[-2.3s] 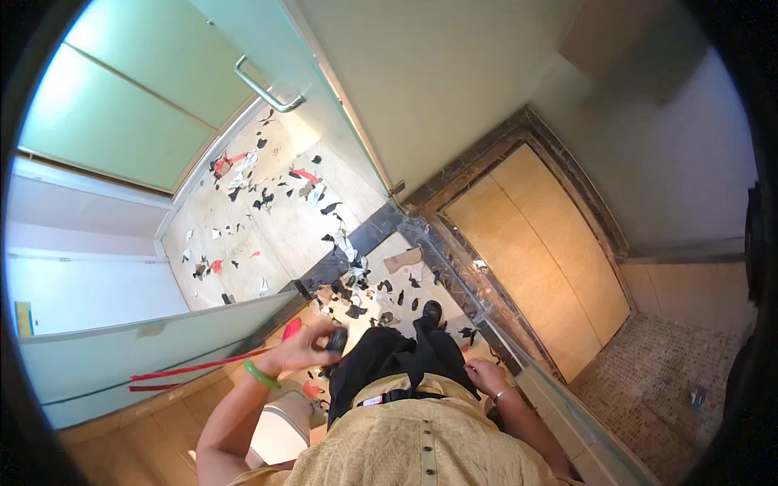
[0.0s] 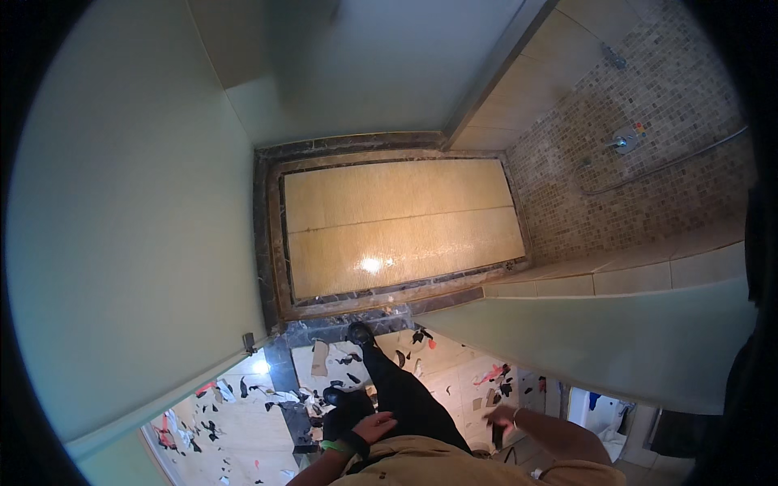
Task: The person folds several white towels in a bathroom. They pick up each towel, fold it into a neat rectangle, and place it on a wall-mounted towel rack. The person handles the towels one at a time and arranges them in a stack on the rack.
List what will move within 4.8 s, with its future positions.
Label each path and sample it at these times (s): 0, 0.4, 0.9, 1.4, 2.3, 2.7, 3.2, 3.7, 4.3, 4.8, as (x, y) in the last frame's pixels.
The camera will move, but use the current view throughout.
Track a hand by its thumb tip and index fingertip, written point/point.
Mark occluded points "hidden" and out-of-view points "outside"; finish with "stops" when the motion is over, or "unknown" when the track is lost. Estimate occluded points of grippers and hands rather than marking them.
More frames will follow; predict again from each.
left hand: (393, 424)/(391, 415) (333, 424)/(331, 423) (330, 426)/(330, 426) (330, 439)/(329, 439) (321, 438)/(323, 439) (313, 438)/(310, 437) (314, 440)/(314, 439) outside/(359, 485) (384, 485)/(388, 481) (400, 469)/(406, 459)
right hand: (482, 426)/(482, 426) (450, 438)/(457, 439) (456, 428)/(456, 429) (442, 435)/(441, 430) (453, 437)/(446, 434) (450, 395)/(449, 391) (437, 383)/(438, 382) (373, 396)/(374, 389) (260, 465)/(255, 462) (244, 440)/(242, 438)

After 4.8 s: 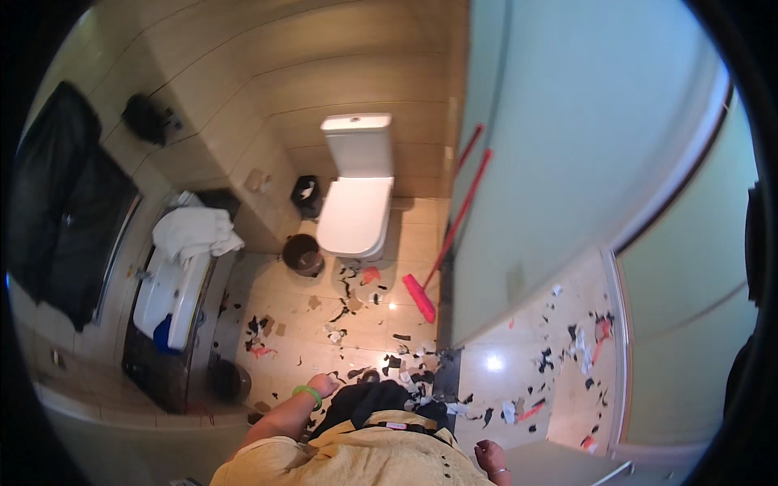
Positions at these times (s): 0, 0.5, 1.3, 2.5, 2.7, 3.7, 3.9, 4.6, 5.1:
blue and dark gray cloth: (164, 334) (164, 334) (168, 341) (168, 305) (173, 294) (175, 294) (172, 301) (176, 303) (179, 299)
left hand: (339, 385)/(331, 391) (295, 394)/(297, 403) (175, 350)/(165, 349) (160, 305)/(166, 303) (166, 295)/(172, 292) (166, 295)/(169, 291) (168, 303)/(172, 304) (166, 306)/(170, 299) (176, 303)/(179, 298)
right hand: (476, 448)/(478, 446) (404, 352)/(409, 353) (283, 290)/(287, 290) (147, 277)/(151, 283) (146, 277)/(151, 284) (173, 283)/(180, 289) (168, 293)/(173, 292) (174, 295)/(178, 298) (170, 291)/(174, 291)

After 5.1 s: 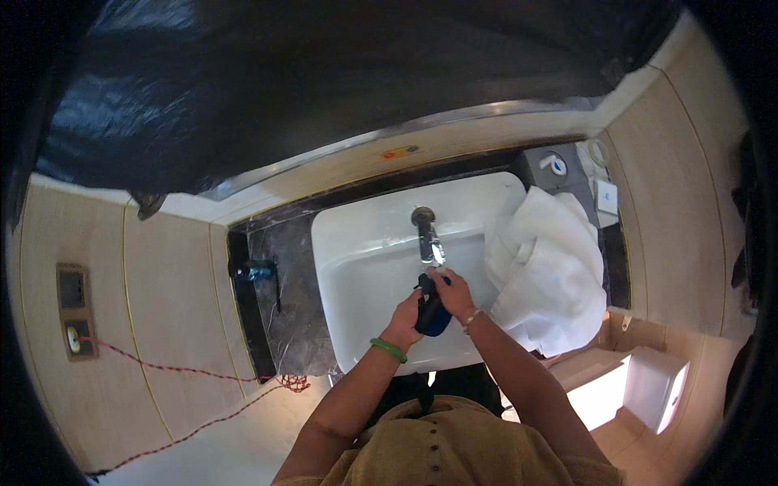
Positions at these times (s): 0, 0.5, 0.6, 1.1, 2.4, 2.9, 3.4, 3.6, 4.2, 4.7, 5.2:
blue and dark gray cloth: (432, 306) (415, 311) (417, 312) (420, 318) (407, 330) (355, 326) (336, 334) (319, 335) (358, 330) (360, 335) (372, 336)
left hand: (420, 291)/(433, 291) (394, 296)/(412, 290) (395, 297)/(414, 293) (403, 312)/(407, 309) (428, 320)/(424, 321) (327, 292)/(345, 296) (315, 327)/(326, 321) (296, 331)/(300, 335) (344, 355)/(331, 331) (351, 360)/(341, 338) (531, 313)/(514, 283)
right hand: (436, 278)/(437, 276) (428, 286)/(420, 258) (431, 307)/(430, 276) (422, 289)/(418, 289) (384, 364)/(384, 355) (357, 341)/(368, 320) (326, 348)/(340, 327) (326, 351)/(342, 347) (383, 350)/(391, 345) (479, 330)/(507, 302) (585, 299)/(595, 284)

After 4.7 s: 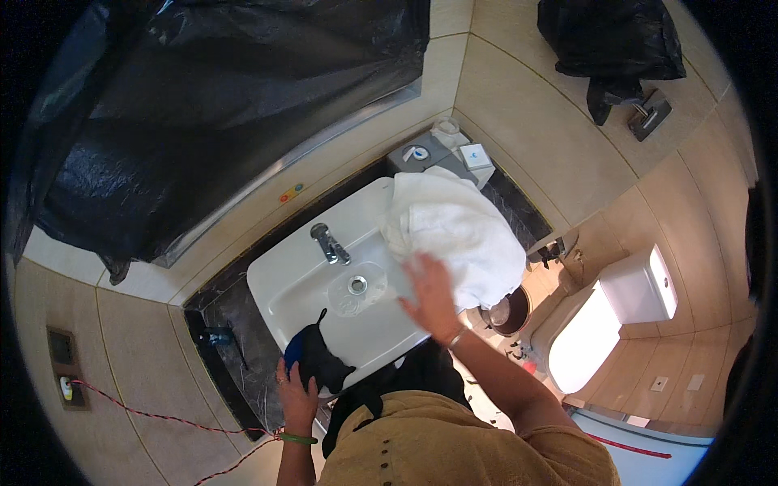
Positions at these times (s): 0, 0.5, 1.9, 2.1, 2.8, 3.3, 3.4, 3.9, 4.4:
white hand towel: (462, 241) (457, 250) (505, 412) (478, 417) (557, 446) (537, 472) (539, 470) (551, 442) (555, 448)
left hand: (314, 381)/(297, 363) (439, 268)/(414, 253) (518, 415)/(546, 407) (501, 401)/(528, 389) (535, 442)/(548, 435) (531, 485)/(542, 475) outside/(547, 475) (564, 451)/(570, 441) (567, 465)/(578, 456)
right hand: (402, 303)/(407, 264) (486, 237)/(489, 221) (532, 402)/(516, 387) (507, 432)/(493, 419) (600, 471)/(596, 469) (586, 481)/(600, 469) outside/(588, 473) (576, 469)/(573, 463) (579, 470)/(573, 464)

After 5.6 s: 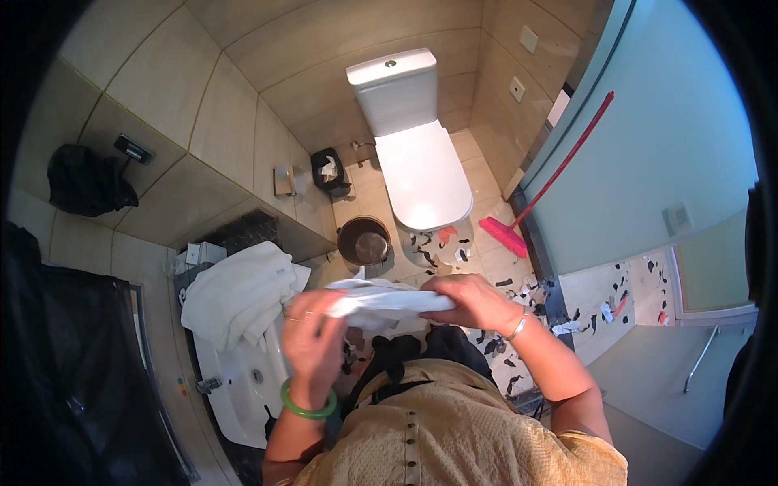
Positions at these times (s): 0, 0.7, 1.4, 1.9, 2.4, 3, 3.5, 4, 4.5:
white hand towel: (383, 303) (396, 308) (433, 329) (439, 267) (358, 281) (338, 197) (309, 150) (265, 54) outside
left hand: (339, 312)/(339, 297) (243, 395)/(242, 367) (374, 263)/(368, 241) (397, 234)/(387, 223) (308, 232)/(312, 241) (324, 210)/(332, 204) (304, 164)/(309, 162) (256, 72)/(244, 64) outside
right hand: (431, 318)/(426, 295) (591, 276)/(592, 250) (406, 218)/(368, 216) (428, 235)/(394, 235) (387, 336)/(368, 316) (363, 192)/(367, 195) (347, 138)/(352, 128) (309, 74)/(308, 25) outside

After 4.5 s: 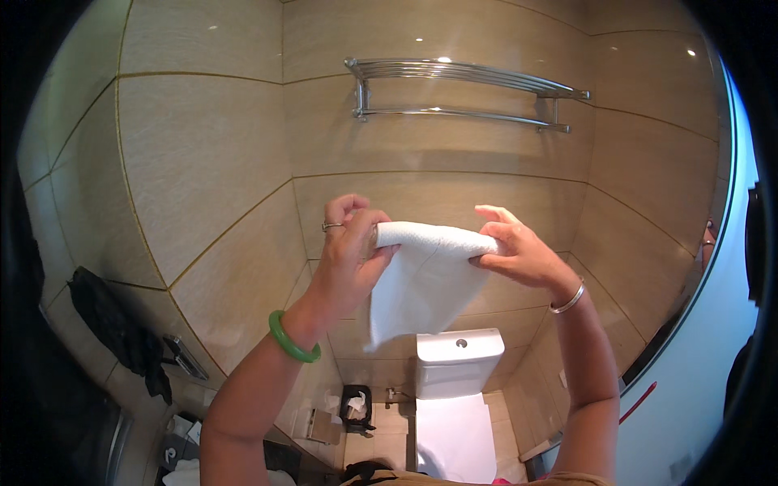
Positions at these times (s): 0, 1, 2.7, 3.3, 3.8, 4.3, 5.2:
white hand towel: (425, 273) (398, 195) (421, 109) (401, 111) hidden hidden hidden
large white towel: (185, 475) (185, 475) (185, 475) (185, 475) (185, 475) (185, 475) (165, 484)
left hand: (388, 238)/(384, 214) (352, 188)/(362, 187) (387, 116)/(404, 90) (405, 226)/(399, 200) outside outside/(208, 470) (195, 476)/(196, 478)
right hand: (476, 266)/(475, 242) (425, 154)/(423, 165) (443, 123)/(430, 94) (444, 142)/(433, 112) (342, 451)/(330, 450) outside outside/(239, 477)

